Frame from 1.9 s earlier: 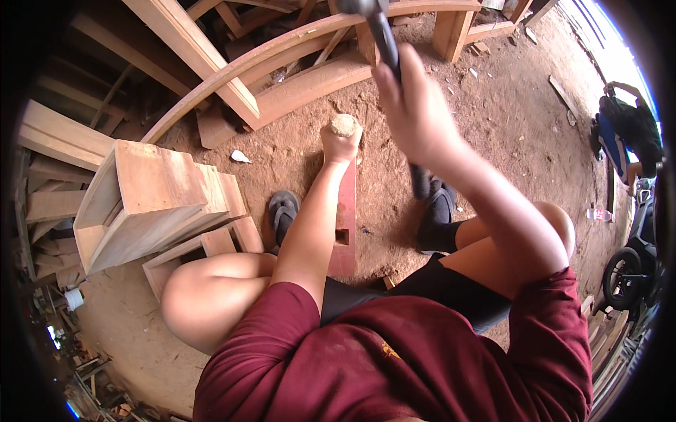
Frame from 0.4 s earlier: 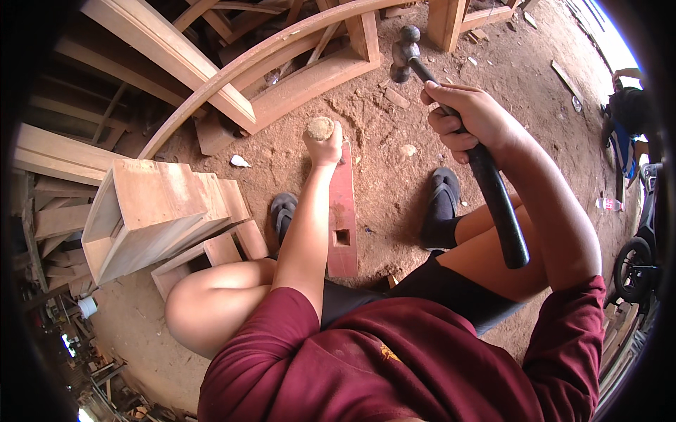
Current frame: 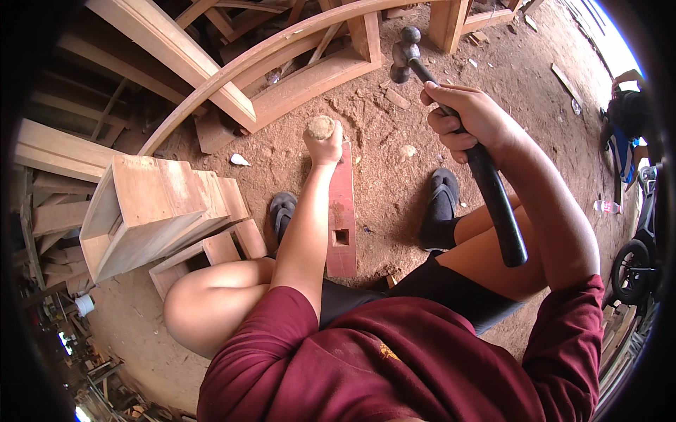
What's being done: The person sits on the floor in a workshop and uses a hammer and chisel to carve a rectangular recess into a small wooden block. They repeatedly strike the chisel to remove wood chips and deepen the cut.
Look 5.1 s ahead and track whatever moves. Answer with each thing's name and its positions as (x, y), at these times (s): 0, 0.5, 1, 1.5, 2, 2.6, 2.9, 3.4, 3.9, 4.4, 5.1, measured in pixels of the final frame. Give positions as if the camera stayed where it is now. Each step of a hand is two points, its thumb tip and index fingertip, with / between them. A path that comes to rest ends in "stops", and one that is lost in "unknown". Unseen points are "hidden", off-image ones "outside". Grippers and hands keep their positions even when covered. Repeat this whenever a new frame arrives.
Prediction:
ball-peen hammer with black handle: (463, 129) (406, 88) (358, 130) (403, 143) (399, 138) (393, 136) (389, 126) (390, 135) (411, 151) (442, 129) (437, 130)
chisel with wooden handle: (322, 131) (334, 129) (329, 130) (318, 130) (322, 131) (324, 131) (332, 133) (338, 130) (328, 132) (295, 138) (303, 137)
left hand: (336, 123)/(336, 125) (348, 121)/(347, 125) (342, 123)/(342, 122) (324, 119)/(323, 125) (337, 122)/(331, 123) (337, 119)/(337, 129) (345, 123)/(345, 126) (352, 124)/(352, 126) (341, 122)/(342, 129) (305, 119)/(296, 122) (316, 125)/(314, 128)
right hand: (430, 84)/(428, 106) (373, 79)/(385, 85) (345, 133)/(360, 125) (374, 108)/(379, 126) (371, 104)/(376, 121) (365, 103)/(370, 121) (359, 92)/(368, 112) (366, 125)/(382, 122) (375, 128)/(388, 132) (407, 93)/(413, 111) (402, 92)/(407, 113)

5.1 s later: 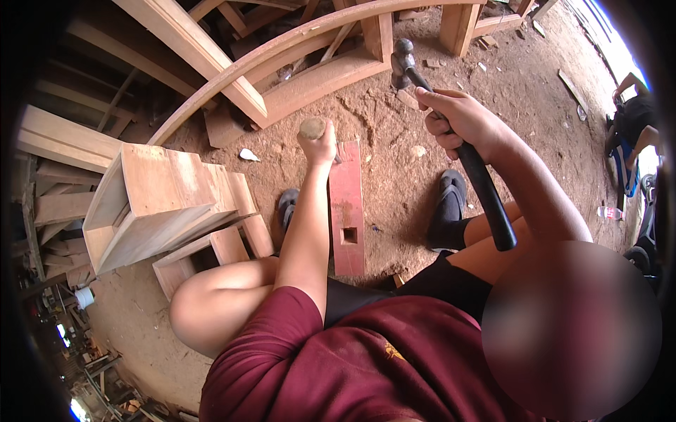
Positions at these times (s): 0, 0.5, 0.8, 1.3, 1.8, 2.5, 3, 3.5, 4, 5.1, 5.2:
ball-peen hammer with black handle: (453, 130) (376, 105) (369, 148) (432, 145) (461, 139) (441, 141) (361, 140) (441, 143) (471, 145) stops
chisel with wooden handle: (316, 134) (315, 131) (326, 131) (320, 133) (318, 130) (324, 131) (331, 130) (317, 133) (323, 131) stops
left hand: (329, 122)/(326, 125) (327, 121)/(329, 124) (340, 125)/(339, 123) (332, 123)/(331, 129) (333, 119)/(327, 121) (337, 122)/(337, 127) (340, 121)/(340, 123) (331, 121)/(332, 127) (334, 119)/(336, 128) stops
right hand: (420, 91)/(424, 112) (341, 91)/(363, 97) (338, 132)/(356, 126) (396, 124)/(405, 134) (430, 110)/(435, 129) (406, 108)/(416, 125) (338, 130)/(355, 122) (404, 119)/(414, 134) (440, 110)/(443, 131) stops

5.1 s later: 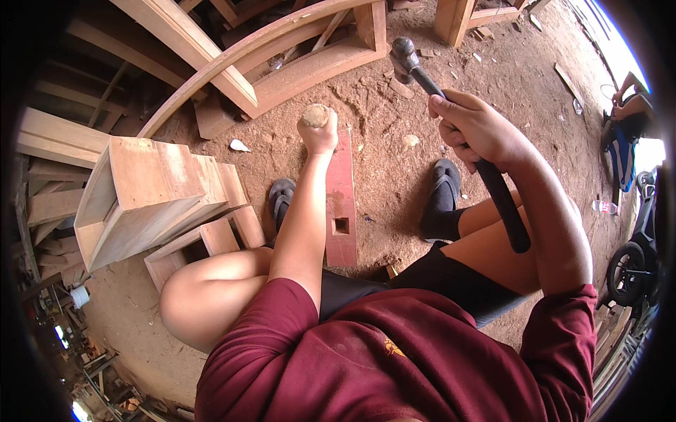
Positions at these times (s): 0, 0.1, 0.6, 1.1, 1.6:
ball-peen hammer with black handle: (465, 133) (465, 133) (463, 134) (417, 102) (353, 111)
right hand: (435, 97)/(435, 121) (435, 98)/(436, 121) (433, 99)/(435, 123) (378, 78)/(393, 87) (337, 110)/(354, 105)

